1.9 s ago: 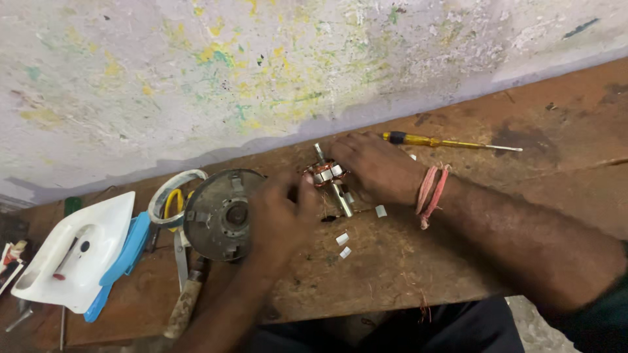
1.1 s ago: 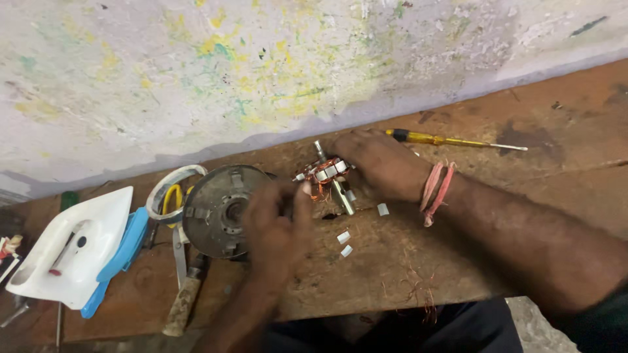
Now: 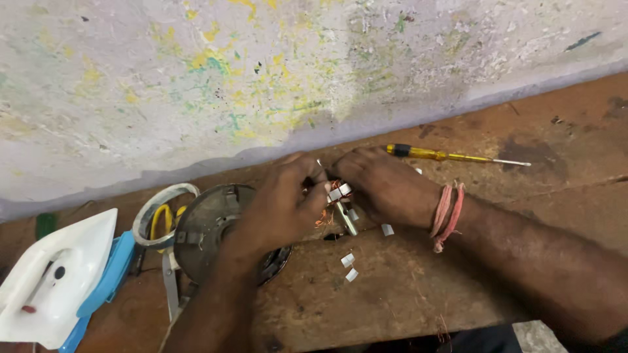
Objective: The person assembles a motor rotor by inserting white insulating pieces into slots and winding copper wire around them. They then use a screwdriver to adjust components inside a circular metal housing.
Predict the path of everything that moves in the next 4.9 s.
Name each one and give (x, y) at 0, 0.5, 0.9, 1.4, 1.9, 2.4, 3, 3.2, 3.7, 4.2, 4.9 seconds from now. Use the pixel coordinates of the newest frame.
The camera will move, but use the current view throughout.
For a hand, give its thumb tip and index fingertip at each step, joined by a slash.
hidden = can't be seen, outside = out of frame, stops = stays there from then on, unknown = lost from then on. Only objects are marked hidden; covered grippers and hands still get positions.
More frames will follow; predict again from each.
yellow-handled screwdriver: (444, 156) (444, 156) (439, 153) (460, 87) (417, 205) (415, 237) (332, 275) (384, 274) (369, 268) (400, 221) (407, 247)
left hand: (324, 187)/(319, 182) (326, 182)/(323, 169) (324, 182)/(321, 178) (322, 186)/(321, 180) (323, 199)/(327, 183) (325, 201)/(327, 182) (326, 197)/(328, 177) (327, 199)/(329, 183) (329, 197)/(328, 183) (324, 197)/(325, 175) (325, 198)/(328, 179)
right hand: (358, 196)/(338, 178) (354, 195)/(342, 179) (447, 163)/(443, 139) (422, 118)/(414, 106) (356, 202)/(361, 189) (367, 221)/(365, 212) (349, 260)/(331, 249) (351, 252)/(342, 239) (336, 246)/(349, 235) (343, 217)/(348, 219) (346, 233)/(365, 228)

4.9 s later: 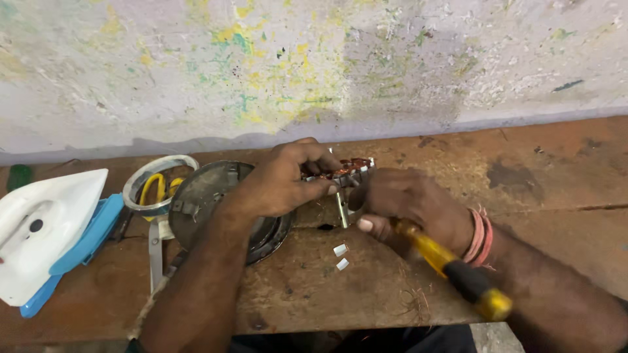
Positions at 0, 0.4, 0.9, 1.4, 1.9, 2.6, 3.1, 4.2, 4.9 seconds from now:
copper-wound motor rotor with shaft: (341, 173) (340, 172) (343, 175) (344, 172) (350, 175) (355, 176) stops
yellow-handled screwdriver: (418, 240) (417, 227) (458, 229) (409, 158) (407, 169) hidden hidden hidden hidden
left hand: (332, 188)/(337, 171) (333, 188)/(337, 170) (336, 187)/(337, 171) (338, 188)/(344, 168) (341, 176)/(343, 165) (350, 184)/(344, 166) (345, 184)/(335, 175) (333, 167)/(342, 164) (351, 169)/(356, 154)
right hand: (360, 221)/(375, 220) (354, 212)/(370, 212) (383, 182)/(388, 184) (424, 160)/(423, 160) (378, 186)/(364, 154) (359, 193)/(350, 161) (358, 195)/(353, 163) (365, 188)/(352, 164) (363, 191)/(354, 169)

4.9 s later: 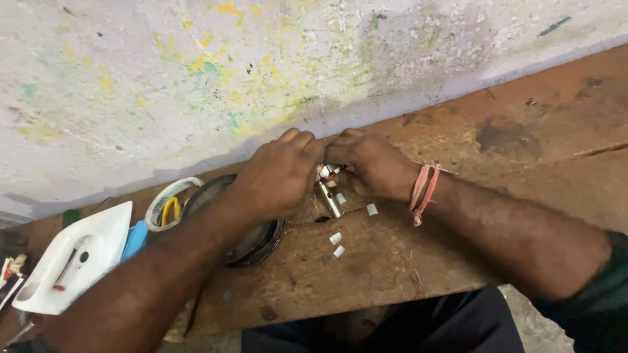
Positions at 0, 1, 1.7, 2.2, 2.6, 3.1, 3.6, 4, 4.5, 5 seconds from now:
copper-wound motor rotor with shaft: (326, 172) (325, 171) (316, 175) (315, 175) (317, 174) (323, 172) (324, 172) (330, 174) (322, 176) (313, 178)
left hand: (315, 166)/(317, 152) (310, 196)/(313, 188) (280, 180)/(274, 176) (286, 189)/(278, 188) (296, 184)/(288, 170) (301, 174)/(316, 156) (311, 168)/(314, 150) (318, 181)/(309, 171) (307, 173)/(295, 123) (329, 217)/(323, 145)
right hand: (337, 184)/(322, 165) (329, 185)/(315, 162) (336, 180)/(316, 160) (333, 181)/(316, 160) (334, 179)/(316, 160) (334, 183)/(320, 164) (338, 182)/(320, 162) (336, 180)/(328, 162) (343, 171)/(316, 154) (336, 178)/(325, 166)

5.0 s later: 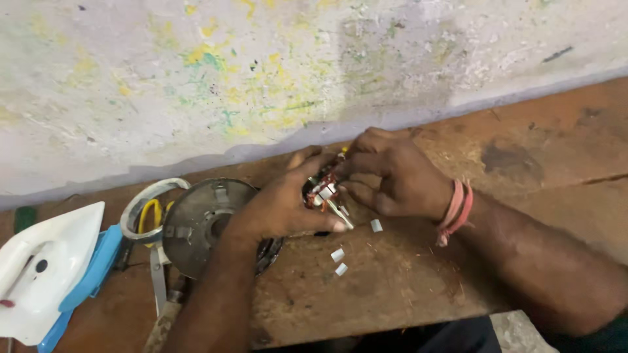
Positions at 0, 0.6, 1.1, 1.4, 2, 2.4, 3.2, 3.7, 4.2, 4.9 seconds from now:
yellow-handled screwdriver: (345, 149) (345, 149) (345, 149) (345, 149) (345, 149) (345, 149) (345, 149) (395, 165) (446, 87) (418, 141)
left hand: (338, 231)/(333, 153) (337, 235)/(331, 158) (335, 230)/(329, 156) (342, 238)/(328, 151) (346, 243)/(333, 154) (342, 240)/(330, 156) (337, 213)/(325, 151) (333, 203)/(319, 181) stops
right hand: (350, 190)/(340, 176) (337, 194)/(337, 182) (330, 242)/(317, 222) (356, 168)/(355, 160) (337, 191)/(336, 176) (336, 207)/(335, 200) (352, 175)/(343, 158) (408, 171)/(406, 162) (405, 124)/(401, 119) (369, 171)/(371, 153)

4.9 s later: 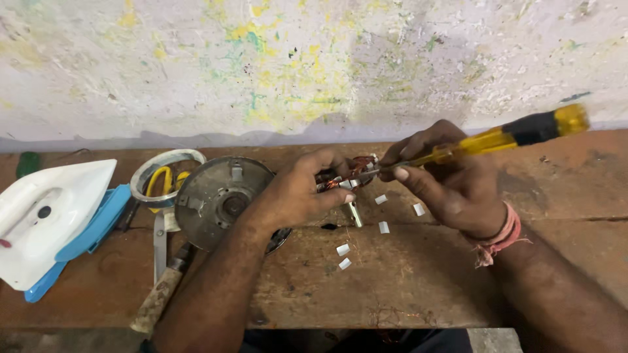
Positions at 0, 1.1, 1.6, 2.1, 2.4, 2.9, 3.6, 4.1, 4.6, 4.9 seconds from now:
copper-wound motor rotor with shaft: (348, 177) (347, 177) (344, 177) (348, 171) (351, 174) (353, 174) (356, 175) (359, 177) stops
yellow-handled screwdriver: (456, 150) (445, 161) (384, 213) (366, 268) (479, 133) (404, 167) (422, 175) stops
left hand: (350, 198)/(342, 176) (352, 197)/(347, 175) (350, 195)/(353, 171) (349, 189)/(347, 159) (355, 192)/(350, 171) (348, 176)/(345, 174) (345, 176)/(342, 171) (350, 171)/(348, 163) (348, 177)/(347, 169) (352, 173)/(353, 163)
right hand: (401, 172)/(407, 155) (396, 177)/(404, 165) (378, 229)/(357, 194) (367, 234)/(361, 223) (407, 138)/(411, 121) (418, 182)/(417, 173) (369, 188)/(357, 159) (368, 187)/(361, 162) stops

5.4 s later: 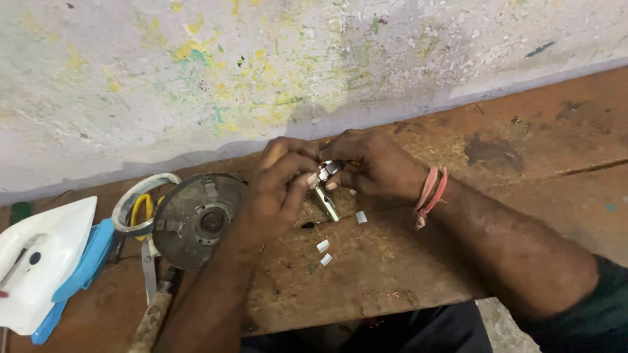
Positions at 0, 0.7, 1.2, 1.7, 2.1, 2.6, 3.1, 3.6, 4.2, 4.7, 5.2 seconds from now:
left hand: (312, 176)/(312, 169) (299, 203)/(291, 197) (310, 183)/(306, 176) (307, 175)/(303, 171) (308, 188)/(308, 188) (288, 192)/(300, 172) (311, 195)/(312, 170) (306, 188)/(319, 166) (315, 193)/(318, 171) stops
right hand: (331, 186)/(324, 160) (336, 180)/(320, 158) (333, 194)/(320, 158) (333, 195)/(319, 160) (331, 195)/(319, 160) (337, 187)/(321, 155) (332, 195)/(318, 144) (328, 172)/(322, 159) (334, 174)/(339, 171) (341, 182)/(345, 183) (333, 171)/(344, 160)

